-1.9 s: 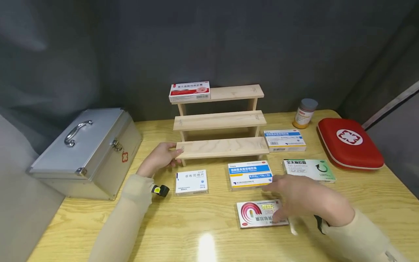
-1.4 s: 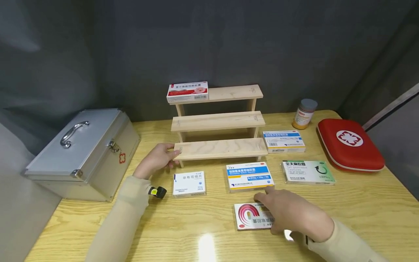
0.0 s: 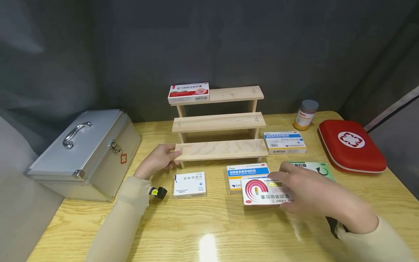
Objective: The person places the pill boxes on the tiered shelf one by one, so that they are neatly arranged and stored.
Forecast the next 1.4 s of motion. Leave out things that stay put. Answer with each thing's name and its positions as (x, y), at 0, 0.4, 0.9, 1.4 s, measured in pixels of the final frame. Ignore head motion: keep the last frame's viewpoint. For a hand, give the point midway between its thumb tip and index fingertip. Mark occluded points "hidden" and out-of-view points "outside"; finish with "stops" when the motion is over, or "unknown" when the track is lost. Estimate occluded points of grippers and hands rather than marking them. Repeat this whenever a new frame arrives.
white medicine box with magenta arcs: (267, 191) (276, 179) (272, 124) (242, 88)
right hand: (278, 192) (288, 182) (282, 130) (255, 89)

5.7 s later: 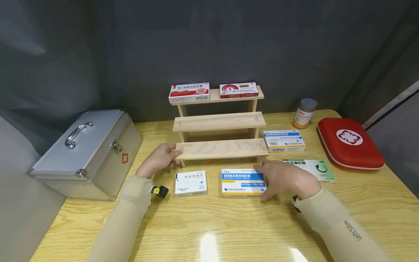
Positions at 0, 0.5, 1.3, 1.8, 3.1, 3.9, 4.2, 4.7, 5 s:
blue, white and yellow medicine box: (244, 182) (245, 182) (242, 157) (215, 128) (193, 121) stops
right hand: (262, 183) (263, 182) (261, 156) (236, 130) (214, 119) (218, 122) (215, 143) (211, 169) (207, 176)

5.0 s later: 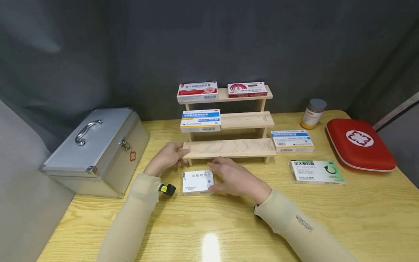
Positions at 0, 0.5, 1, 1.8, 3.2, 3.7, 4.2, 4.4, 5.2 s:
small white medicine box: (198, 181) (198, 182) (206, 188) (242, 145) (253, 115) stops
right hand: (214, 175) (215, 181) (224, 185) (260, 146) (267, 116) (268, 115) (273, 113) (280, 112) (301, 135)

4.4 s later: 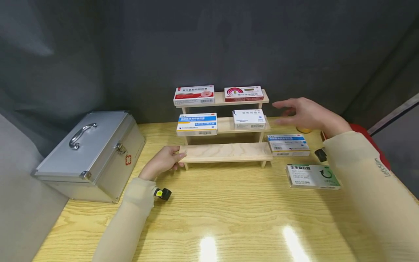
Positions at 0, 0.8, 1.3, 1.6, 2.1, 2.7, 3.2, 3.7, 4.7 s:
blue, white and yellow medicine box with barcode: (289, 145) (289, 145) (287, 144) (288, 145) (298, 142) (304, 149) (254, 161) (213, 159) (198, 152)
right hand: (277, 116) (297, 139) (296, 144) (297, 145) (309, 142) (315, 151) (269, 160) (230, 158) (215, 149)

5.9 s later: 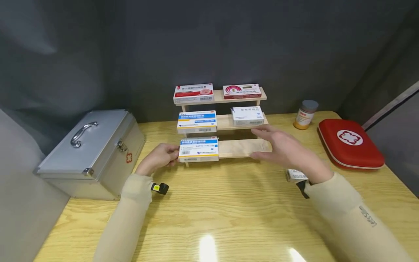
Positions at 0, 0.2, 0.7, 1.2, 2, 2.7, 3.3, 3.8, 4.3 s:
green and white medicine box: (301, 175) (301, 175) (301, 175) (315, 167) (312, 166) (311, 141) (293, 138) (272, 146) (258, 146)
right hand: (257, 143) (277, 141) (313, 156) (315, 171) (311, 169) (317, 147) (303, 145) (283, 150) (271, 148)

